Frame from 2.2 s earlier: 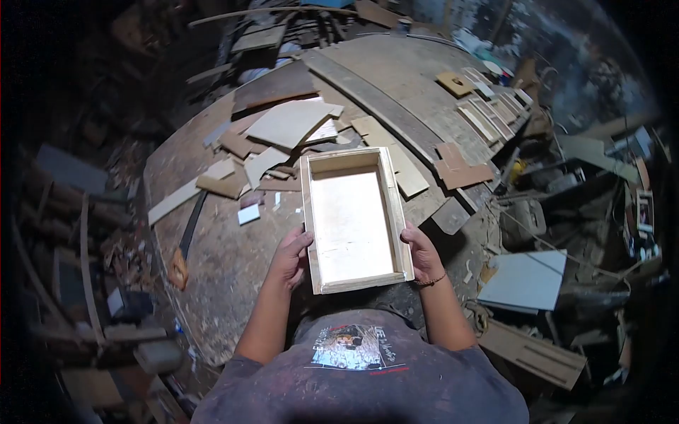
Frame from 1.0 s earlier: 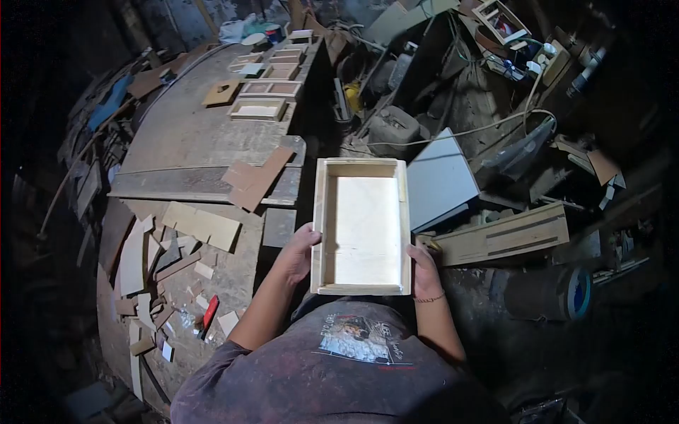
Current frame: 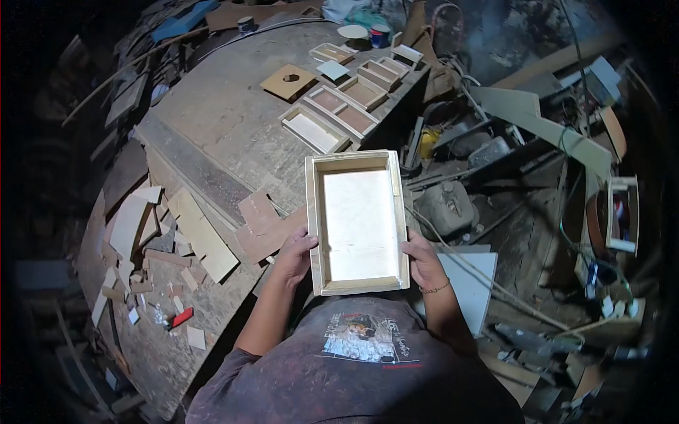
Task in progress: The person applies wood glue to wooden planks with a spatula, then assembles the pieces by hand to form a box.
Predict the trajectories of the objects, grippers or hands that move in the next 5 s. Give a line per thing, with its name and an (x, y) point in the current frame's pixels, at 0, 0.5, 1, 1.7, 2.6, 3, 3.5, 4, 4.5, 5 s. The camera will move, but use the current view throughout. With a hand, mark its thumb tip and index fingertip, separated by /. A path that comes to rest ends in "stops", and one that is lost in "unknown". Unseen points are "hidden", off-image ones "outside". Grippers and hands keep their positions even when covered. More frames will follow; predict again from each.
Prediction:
shallow open wooden box: (356, 223) (379, 180) (354, 134) (301, 114) (246, 110) stops
left hand: (317, 239)/(324, 227) (349, 196)/(351, 190) (327, 144)/(327, 147) (296, 135)/(292, 140) (231, 122)/(237, 126) (233, 124)/(237, 126) (234, 122)/(238, 125) (232, 120)/(235, 125) (233, 121)/(236, 130) (257, 138)/(237, 144)
right hand: (402, 244)/(390, 227) (420, 185)/(407, 177) (391, 131)/(377, 128) (329, 92)/(316, 99) (411, 97)/(404, 98) (429, 137)/(426, 134) (421, 131)/(414, 125) (421, 141)/(418, 138) (424, 146)/(422, 144) (424, 149)/(422, 148)

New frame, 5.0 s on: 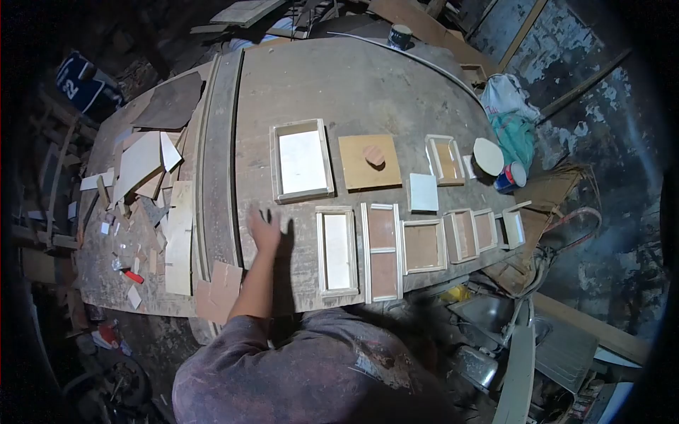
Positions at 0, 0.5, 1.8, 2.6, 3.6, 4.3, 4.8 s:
left hand: (277, 214)/(256, 203) (301, 267)/(275, 243) (191, 359)/(191, 359) (218, 387)/(226, 390) (174, 390)/(174, 391) (120, 347)/(126, 352) (79, 278)/(81, 278)
right hand: (417, 343)/(419, 337) (415, 336)/(416, 332) (365, 337)/(371, 338) (325, 331)/(337, 330) (233, 362)/(234, 359) (181, 328)/(186, 329) (174, 324)/(180, 327)

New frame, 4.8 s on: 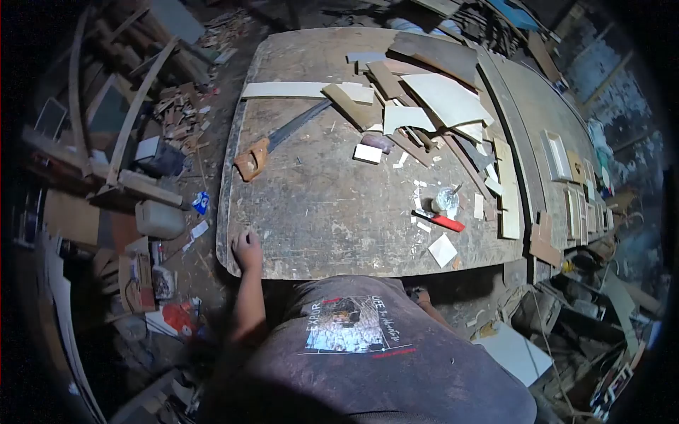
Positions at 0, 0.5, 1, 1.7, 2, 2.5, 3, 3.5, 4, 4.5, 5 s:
square pale plywood panel: (446, 99) (446, 99) (446, 99) (432, 100) (384, 129) (319, 219) (314, 207) (316, 203) stops
left hand: (253, 230)/(251, 231) (276, 225)/(262, 211) (276, 225)/(261, 209) (276, 227)/(262, 211) (275, 225)/(262, 210) (265, 227)/(270, 230) (281, 212)/(276, 206) (313, 196)/(309, 175) stops
right hand: (407, 292)/(410, 295) (448, 268)/(454, 270) (454, 151)/(457, 152) (441, 133)/(442, 131) (417, 179)/(419, 172) (366, 251)/(363, 246) (363, 238)/(368, 228) (334, 208)/(339, 187) (334, 202)/(336, 182) (411, 107)/(425, 100) (396, 102)/(405, 95)

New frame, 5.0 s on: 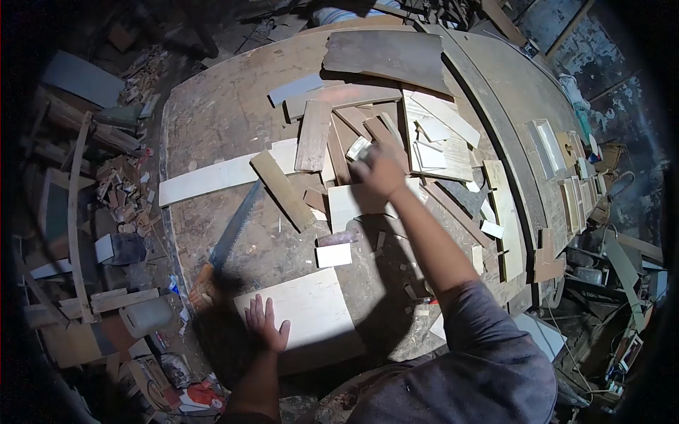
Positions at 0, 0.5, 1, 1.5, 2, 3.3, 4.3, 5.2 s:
brown plank with white end blocks: (345, 98) (345, 98) (328, 99) (342, 102) (372, 110) (329, 349) (341, 356) (341, 361)
left hand: (287, 324)/(269, 301) (288, 323)/(269, 302) (282, 320)/(269, 302) (287, 319)/(268, 300) (287, 325)/(267, 302) (293, 344)/(285, 323) (292, 363)/(279, 350) (295, 376)/(274, 358)
right hand: (354, 170)/(364, 151) (371, 115)/(377, 95) (351, 116)/(344, 83) (345, 124)/(362, 104) (367, 107)/(369, 107) (340, 358)/(345, 344) (346, 356)/(341, 349) (346, 352)/(341, 345)

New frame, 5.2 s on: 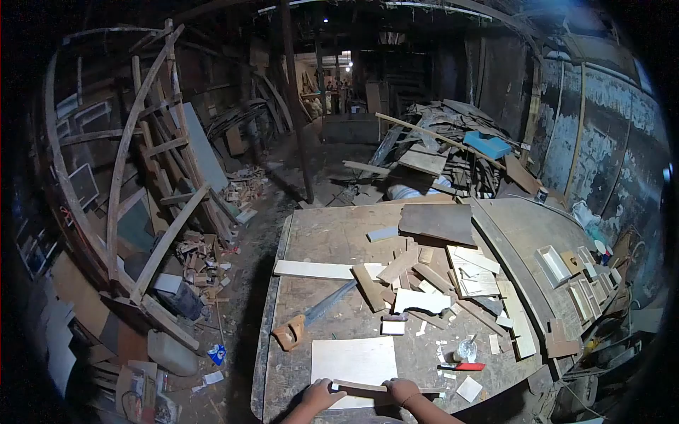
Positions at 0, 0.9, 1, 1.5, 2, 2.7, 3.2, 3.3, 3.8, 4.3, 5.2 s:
brown plank with white end blocks: (385, 391) (387, 390) (387, 390) (386, 389) (384, 391) (385, 393) (385, 392) (385, 392) (385, 390) (387, 384) (382, 376)
left hand: (345, 395)/(329, 384) (359, 373)/(350, 368) (359, 373)/(350, 368) (358, 375)/(349, 371) (357, 375)/(349, 373) (356, 380)/(349, 377) (356, 379)/(349, 376) (356, 379)/(349, 376) (356, 374)/(349, 373) (357, 366)/(351, 365) (357, 362)/(350, 347)
right hand: (390, 389)/(385, 387) (390, 387)/(385, 385) (389, 387)/(385, 385) (390, 389)/(387, 387) (390, 390)/(387, 388) (390, 393)/(386, 390) (390, 393)/(387, 390) (390, 393)/(387, 390) (389, 390)/(387, 387) (381, 389)/(386, 380) (383, 380)/(389, 363)

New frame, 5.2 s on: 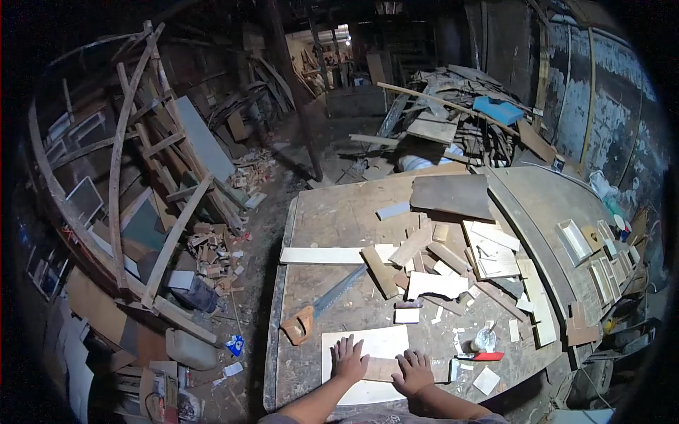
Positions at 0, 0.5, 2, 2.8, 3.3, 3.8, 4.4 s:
brown plank with white end blocks: (395, 370) (394, 369) (392, 359) (394, 353) (394, 353) (394, 353) (404, 343)
left hand: (368, 356)/(361, 341) (363, 355)/(354, 342) (364, 392)/(344, 370) (371, 390)/(341, 375) (374, 391)/(345, 380) (378, 385)/(349, 367) (400, 369)/(391, 341)
right hand: (395, 376)/(402, 357) (396, 375)/(403, 356) (440, 399)/(446, 384) (513, 359)/(526, 351) (514, 358)/(526, 350) (513, 360)/(525, 352) (525, 325)/(536, 314)

